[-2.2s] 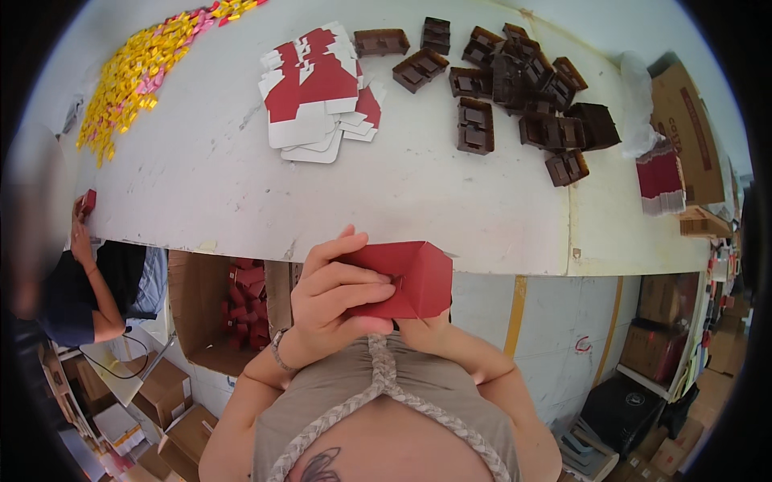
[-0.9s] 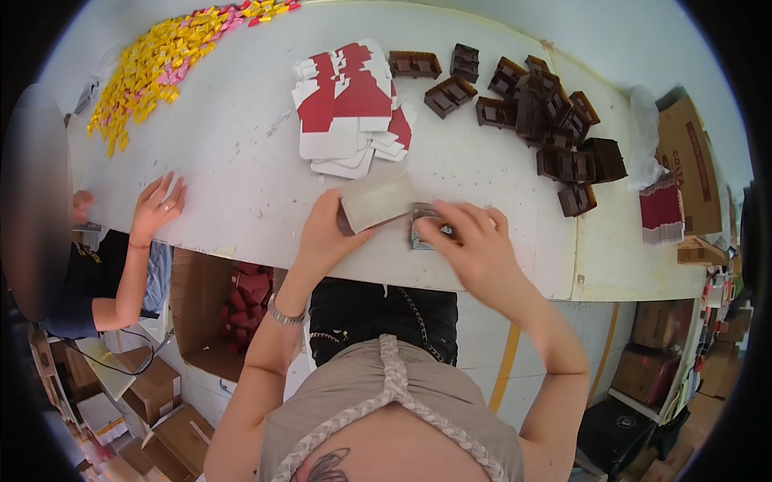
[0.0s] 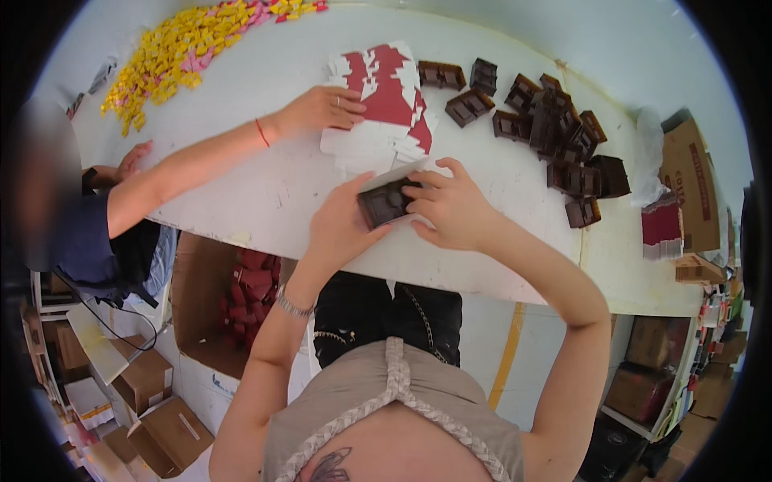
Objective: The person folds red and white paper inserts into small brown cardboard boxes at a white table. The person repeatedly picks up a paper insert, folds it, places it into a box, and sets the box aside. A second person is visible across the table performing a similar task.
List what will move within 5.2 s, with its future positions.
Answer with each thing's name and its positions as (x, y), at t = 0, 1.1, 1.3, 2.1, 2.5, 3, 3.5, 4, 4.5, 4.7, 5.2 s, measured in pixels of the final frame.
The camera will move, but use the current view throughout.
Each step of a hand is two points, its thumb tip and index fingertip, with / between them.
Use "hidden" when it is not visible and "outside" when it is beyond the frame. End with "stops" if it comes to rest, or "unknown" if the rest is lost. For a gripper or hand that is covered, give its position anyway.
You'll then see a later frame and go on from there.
red cardboard box: (391, 196) (140, 100) stops
red cardboard box: hidden (401, 170) (416, 219) (394, 323) (404, 336) (410, 294) (427, 281) (416, 282) (413, 207) (415, 200) (422, 205)
brown plastic tray: (544, 127) (544, 127) (544, 127) (544, 127) (544, 127) (544, 127) (544, 127) (544, 127) (546, 127) (460, 192) (429, 202)
left hand: (379, 222)/(357, 170) (379, 143)/(353, 116) (389, 203)/(387, 158) (377, 288)/(380, 278) (398, 316)/(405, 318) (421, 283)/(433, 261) (444, 310)/(436, 275) (444, 303)/(438, 231) (412, 233)/(400, 185) (415, 237)/(398, 182) (417, 237)/(398, 183)
right hand: (427, 206)/(420, 198) (427, 195)/(428, 178) (435, 230)/(449, 192) (422, 326)/(442, 321) (425, 322)/(423, 306) (439, 267)/(433, 243) (421, 289)/(422, 263) (420, 281)/(420, 264) (537, 134)/(552, 124) (470, 207)/(458, 193) (469, 216)/(459, 199)

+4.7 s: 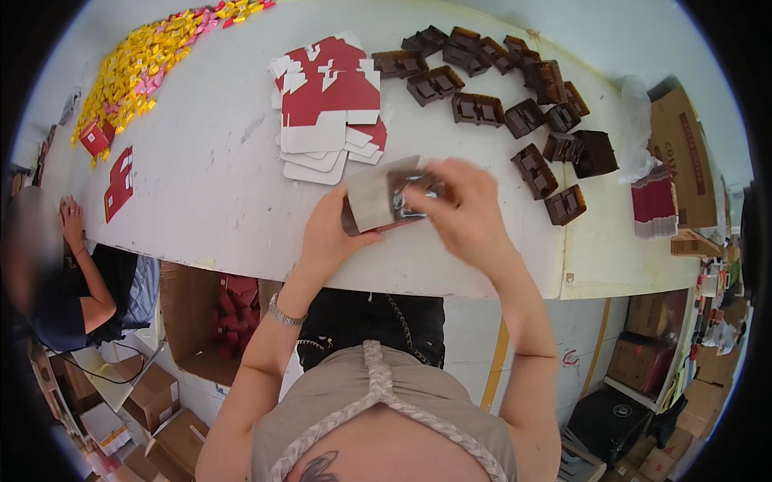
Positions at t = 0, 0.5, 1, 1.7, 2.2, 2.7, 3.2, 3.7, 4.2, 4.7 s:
red cardboard box: (382, 196) (389, 202) (394, 199) (125, 120) stops
red cardboard box: hidden hidden (329, 106) (328, 106) (385, 251) (375, 299) (389, 333) (388, 291) (402, 282) (427, 288)
brown plastic tray: (419, 193) (387, 204) (387, 205) hidden hidden hidden hidden hidden hidden hidden
left hand: (380, 240)/(356, 184) (383, 239)/(356, 185) (380, 236)/(359, 187) (298, 143)/(255, 110) (349, 241)/(329, 188) (327, 275)/(335, 256) (369, 331)/(370, 334) (363, 254)/(374, 254) (366, 305)/(362, 273) (409, 336)/(402, 276)
right hand: (433, 207)/(416, 193) (434, 215)/(421, 197) (413, 226)/(408, 208) (375, 117)/(394, 113) (404, 269)/(416, 218) (390, 301)/(406, 290) (400, 324)/(403, 315) (406, 290)/(400, 243) (377, 309)/(373, 283) (400, 294)/(401, 272)

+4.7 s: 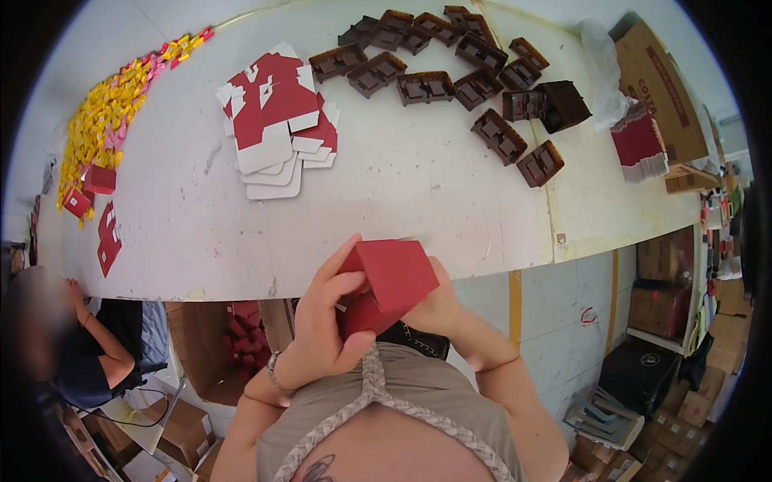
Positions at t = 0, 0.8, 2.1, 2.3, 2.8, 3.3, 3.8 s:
red cardboard box: (385, 284) (353, 205) (335, 206) (336, 206) (337, 207) (106, 167) (84, 188)
brown plastic tray: (498, 136) (496, 134) (340, 205) (340, 206) (339, 205) (98, 165) hidden
left hand: (381, 334)/(359, 277) (336, 243)/(314, 198) (343, 237)/(316, 200) (343, 236)/(316, 200) (345, 236)/(320, 198) (159, 168)/(114, 167) (126, 171)/(110, 163)
right hand: (368, 293)/(363, 272) (487, 137)/(492, 118) (388, 211)/(375, 198) (389, 233)/(379, 209) (355, 237)/(339, 216) (298, 109)/(323, 75) (400, 104)/(383, 85)

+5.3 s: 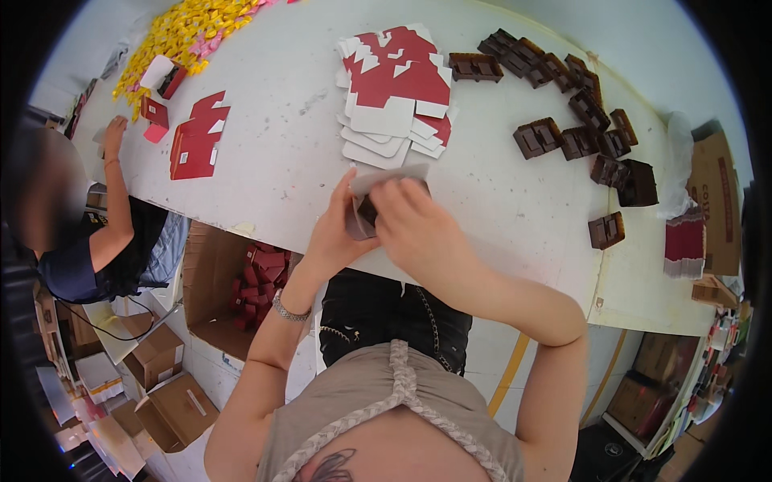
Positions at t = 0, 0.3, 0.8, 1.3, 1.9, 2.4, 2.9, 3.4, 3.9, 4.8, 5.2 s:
red cardboard box: (386, 201) (392, 201) (403, 203) (406, 198) (213, 57) (187, 63) stops
red cardboard box: hidden hidden hidden hidden hidden (295, 189) (330, 203) (410, 227) (433, 256) (424, 290) (410, 261)
flat red box blank: hidden hidden hidden hidden hidden (238, 164) (291, 168) stops
brown plastic tray: (384, 207) (388, 209) (405, 206) (397, 213) (216, 52) hidden hidden hidden hidden hidden hidden
left hand: (385, 236)/(351, 170) (390, 238)/(362, 180) (399, 239)/(381, 181) (402, 235)/(383, 178) (240, 98)/(170, 98) (314, 224)/(281, 176) (339, 256)/(343, 241) (432, 274)/(392, 169) (396, 223)/(381, 185) (403, 269)/(395, 211) (413, 244)/(416, 198)
right hand: (404, 231)/(384, 208) (427, 224)/(404, 199) (447, 227)/(440, 210) (400, 222)/(394, 201) (430, 240)/(416, 230) (351, 239)/(337, 200) (381, 256)/(388, 227) (424, 270)/(426, 241) (461, 262)/(475, 236) (452, 298)/(461, 231) (423, 276)/(487, 209)

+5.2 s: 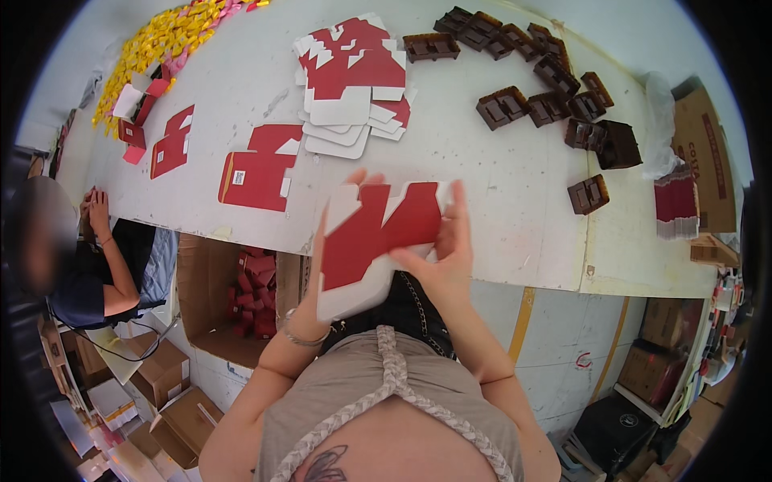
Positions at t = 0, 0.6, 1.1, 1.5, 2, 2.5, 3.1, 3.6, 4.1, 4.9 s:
red cardboard box: (374, 245) (388, 249) (387, 305) (399, 318) (387, 228) (430, 309) (383, 196) (380, 189) (390, 197) (409, 193)
brown plastic tray: (502, 107) (502, 107) (502, 107) (502, 107) (502, 107) (502, 107) (503, 108) (464, 200) (427, 203) (406, 193)
left hand: (368, 226)/(374, 182) (354, 234)/(341, 183) (352, 275)/(365, 247) (383, 311)/(392, 307) (399, 259)/(381, 216) (415, 360)/(418, 316) (374, 218)/(357, 163) (376, 217)/(357, 175) (383, 227)/(364, 175) (378, 212)/(362, 168)
right hand: (389, 259)/(451, 185) (391, 273)/(421, 200) (403, 294)/(411, 289) (414, 304)/(409, 285) (418, 311)/(401, 303) (384, 320)/(375, 277) (506, 113)/(490, 79) (502, 177)/(506, 172) (435, 228)/(422, 199) (396, 225)/(376, 198)

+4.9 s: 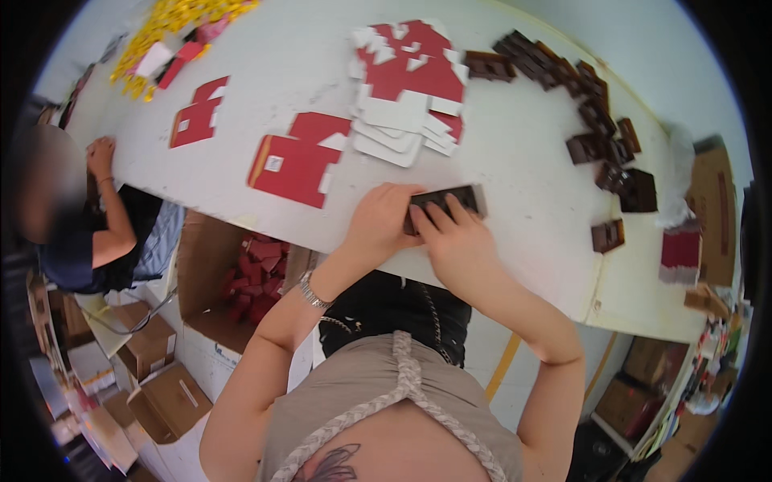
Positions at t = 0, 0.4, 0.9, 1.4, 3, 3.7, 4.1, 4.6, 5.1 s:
red cardboard box: (444, 207) (220, 26) stops
red cardboard box: (198, 114) (204, 111) (258, 248) (413, 253) (449, 289) (457, 294) (439, 213) (427, 209) (450, 202)
brown plastic tray: (607, 235) (607, 235) (607, 235) (607, 235) (607, 235) (607, 235) (609, 230) (533, 217) (481, 255)
left hand: (416, 223)/(410, 178) (218, 112)/(182, 100) (258, 256)/(249, 233) (398, 230)/(381, 179) (462, 273)/(486, 262) (472, 340)/(470, 306) (442, 245)/(446, 180) (420, 233)/(415, 178) (439, 226)/(433, 180)
right hand: (435, 241)/(420, 211) (415, 265)/(398, 249) (362, 289)/(353, 254) (429, 289)/(436, 257) (496, 268)/(482, 274) (446, 295)/(451, 268) (577, 246)/(585, 224) (543, 213)/(557, 190) (498, 275)/(504, 232)

